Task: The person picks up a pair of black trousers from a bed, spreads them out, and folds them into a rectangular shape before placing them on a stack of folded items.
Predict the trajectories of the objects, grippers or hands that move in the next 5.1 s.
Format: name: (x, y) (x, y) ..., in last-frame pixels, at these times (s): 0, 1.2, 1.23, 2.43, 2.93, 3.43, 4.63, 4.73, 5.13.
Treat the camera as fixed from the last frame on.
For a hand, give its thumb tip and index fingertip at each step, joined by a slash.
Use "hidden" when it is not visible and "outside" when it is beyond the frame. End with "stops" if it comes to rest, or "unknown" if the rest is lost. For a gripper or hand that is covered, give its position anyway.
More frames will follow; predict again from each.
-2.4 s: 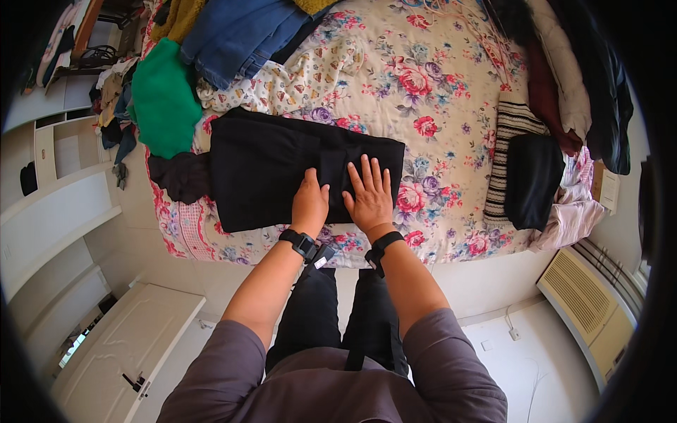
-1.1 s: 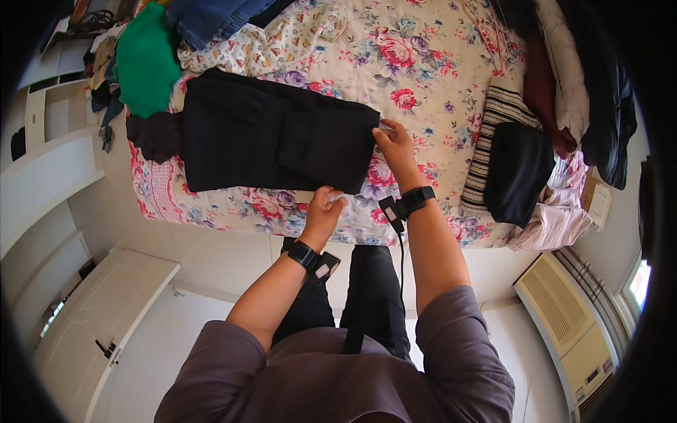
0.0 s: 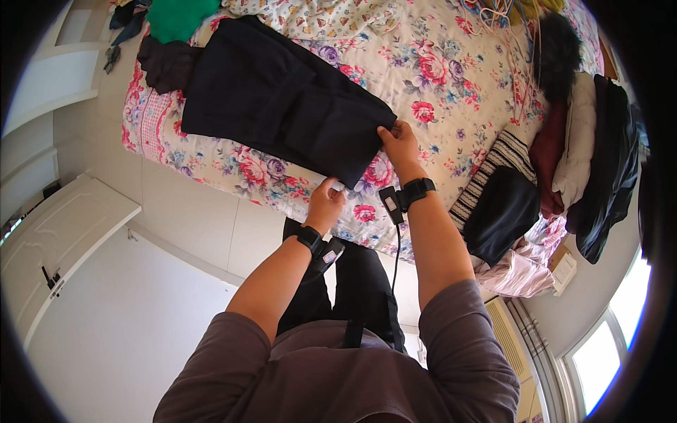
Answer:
black trousers: (286, 103) (282, 104) (282, 104) (286, 99) (284, 97) (285, 98) (282, 100) (278, 100) (277, 91)
left hand: (342, 192)/(340, 185) (337, 193)/(343, 189) (338, 194)/(344, 191) (344, 175)/(337, 162) (346, 182)/(348, 170) (331, 173)/(326, 160) (326, 143)/(320, 144) (325, 148)/(316, 150) (280, 124)/(276, 102)
right hand: (377, 128)/(388, 124) (379, 125)/(387, 122) (379, 125)/(387, 123) (373, 125)/(386, 99) (384, 135)/(373, 107) (391, 134)/(387, 114) (380, 126)/(387, 113) (380, 126)/(387, 109) (324, 148)/(324, 113)

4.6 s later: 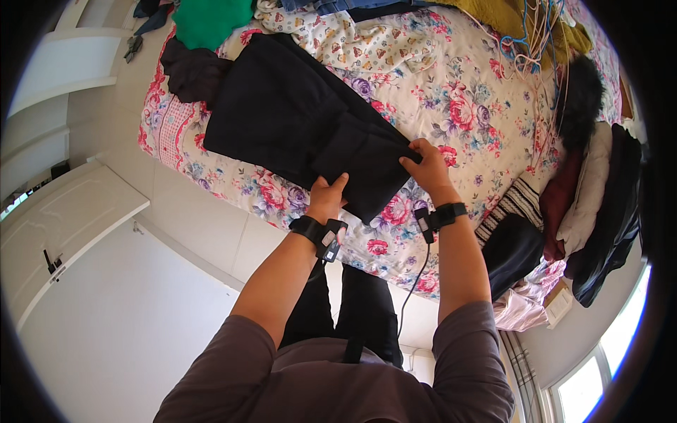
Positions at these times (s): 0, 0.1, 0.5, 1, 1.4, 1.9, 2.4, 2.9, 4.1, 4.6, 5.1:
black trousers: (307, 125) (303, 125) (304, 119) (303, 121) (309, 120) (313, 129) (324, 147) (400, 181) (386, 171) (392, 174) (397, 173)
left hand: (346, 174)/(340, 173) (345, 180)/(336, 179) (304, 154)/(302, 131) (280, 142)/(275, 121) (237, 121)/(224, 111) (234, 136)/(218, 121) (241, 148)/(227, 136) (333, 167)/(329, 141) (334, 87)/(341, 85) (372, 106)/(356, 101) (369, 77)/(364, 76)
right hand: (401, 163)/(409, 150) (401, 164)/(410, 147) (345, 181)/(350, 147) (343, 178)/(347, 145) (309, 179)/(308, 147) (321, 178)/(331, 148) (395, 196)/(402, 188) (453, 234)/(463, 230) (308, 190)/(315, 158) (349, 164)/(363, 135) (354, 163)/(377, 135)

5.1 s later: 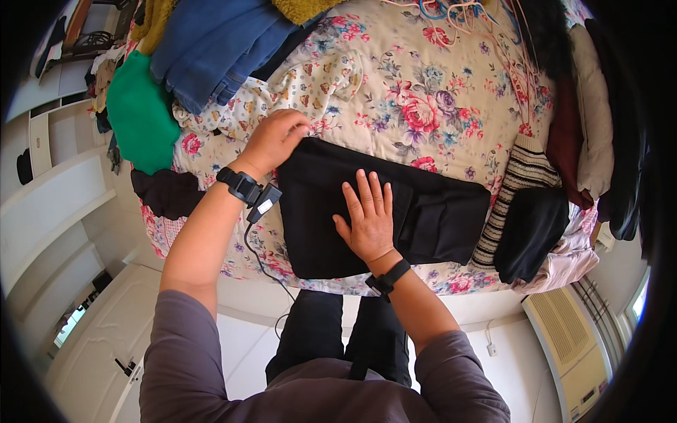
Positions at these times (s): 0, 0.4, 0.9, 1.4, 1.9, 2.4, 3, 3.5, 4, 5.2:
black trousers: (379, 211) (384, 215) (380, 211) (376, 207) (370, 209) (370, 208) (360, 207) (364, 207) (371, 207) (372, 212)
left hand: (308, 129)/(306, 129) (342, 153)/(339, 147) (344, 185)/(351, 155) (312, 160)/(300, 129) (329, 239)/(321, 210) (319, 239)/(304, 213) (331, 257)/(322, 235) (332, 257)/(340, 256) (333, 251)/(338, 251) (368, 250)/(365, 241)
right hand: (336, 217)/(344, 183) (342, 211)/(349, 178) (346, 197)/(353, 164) (355, 191)/(380, 159) (342, 239)/(342, 208) (355, 226)/(358, 194) (336, 212)/(329, 186) (383, 261)/(374, 243) (389, 252)/(381, 240) (388, 266)/(382, 266)

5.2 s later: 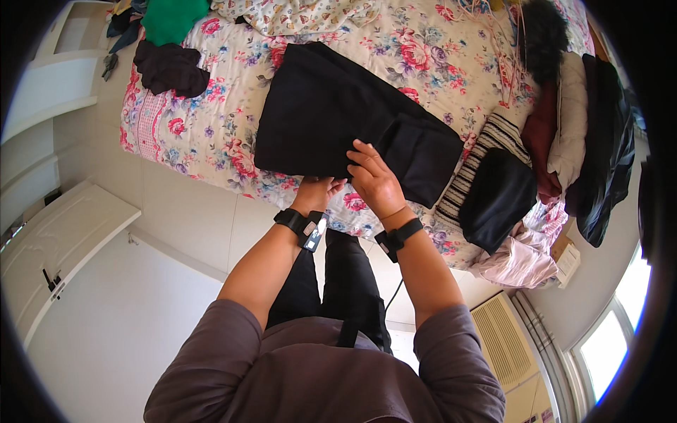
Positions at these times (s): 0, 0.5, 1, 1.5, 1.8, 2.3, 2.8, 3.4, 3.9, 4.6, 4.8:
left hand: (335, 171)/(334, 164) (338, 176)/(339, 173) (331, 172)/(335, 177) (329, 160)/(338, 166) (339, 173)/(336, 180) (342, 157)/(343, 166) (342, 172)/(338, 170) (346, 175)/(337, 184) (300, 167)/(296, 157) (308, 124)/(312, 94) (325, 106)/(339, 76)
right hand: (357, 175)/(352, 170) (352, 182)/(354, 175) (359, 158)/(360, 166) (367, 142)/(360, 153) (371, 117)/(375, 117) (373, 118)/(373, 119) (374, 120)/(378, 129) (333, 149)/(355, 107) (313, 156)/(325, 119) (322, 145)/(342, 112) (324, 142)/(349, 113)

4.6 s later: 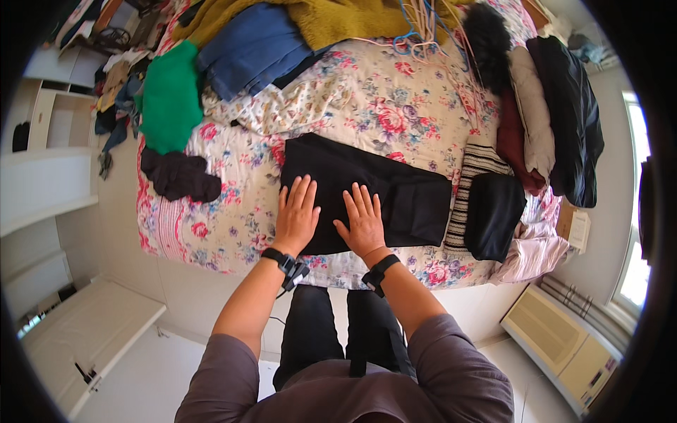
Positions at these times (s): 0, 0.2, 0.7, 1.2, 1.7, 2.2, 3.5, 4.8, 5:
black trousers: (360, 198) (362, 197) (362, 201) (361, 199) (370, 200) stops
left hand: (319, 210)/(316, 184) (328, 189)/(333, 160) (301, 178)/(300, 153) (365, 186)/(365, 171) (379, 181)/(380, 169) (389, 183)/(388, 174) (373, 194)/(379, 186) (432, 186)/(419, 180) (433, 188)/(421, 184)
right hand: (335, 224)/(344, 192) (335, 221)/(349, 190) (356, 223)/(368, 199) (354, 240)/(359, 242) (368, 234)/(371, 234) (381, 229)/(378, 231) (426, 236)/(418, 231) (384, 230)/(388, 225) (384, 231)/(386, 228)

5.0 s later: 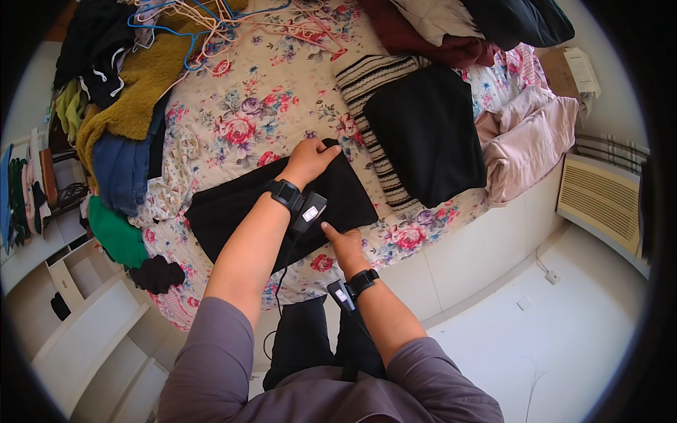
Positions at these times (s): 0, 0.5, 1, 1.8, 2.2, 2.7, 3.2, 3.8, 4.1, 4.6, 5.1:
black trousers: (281, 205) (280, 203) (282, 204) (276, 210) (271, 217) (259, 225) (221, 247) (232, 234) (234, 230) (232, 233) (237, 228)
left hand: (338, 150)/(326, 154) (338, 156)/(331, 145) (337, 158)/(326, 152) (295, 201)/(296, 190) (323, 230)/(327, 213) (302, 234)/(301, 221) (231, 261)/(241, 263) (214, 246)/(215, 245) (217, 246)/(216, 246) (241, 251)/(220, 236) (245, 246)/(223, 230)
right hand: (321, 224)/(330, 215) (319, 226)/(325, 221) (374, 206)/(359, 199) (372, 212)/(381, 207) (355, 187)/(369, 166) (329, 208)/(336, 198) (239, 291)/(233, 278) (234, 257)/(217, 233) (235, 257)/(220, 232) (237, 240)/(221, 212) (241, 213)/(231, 184)

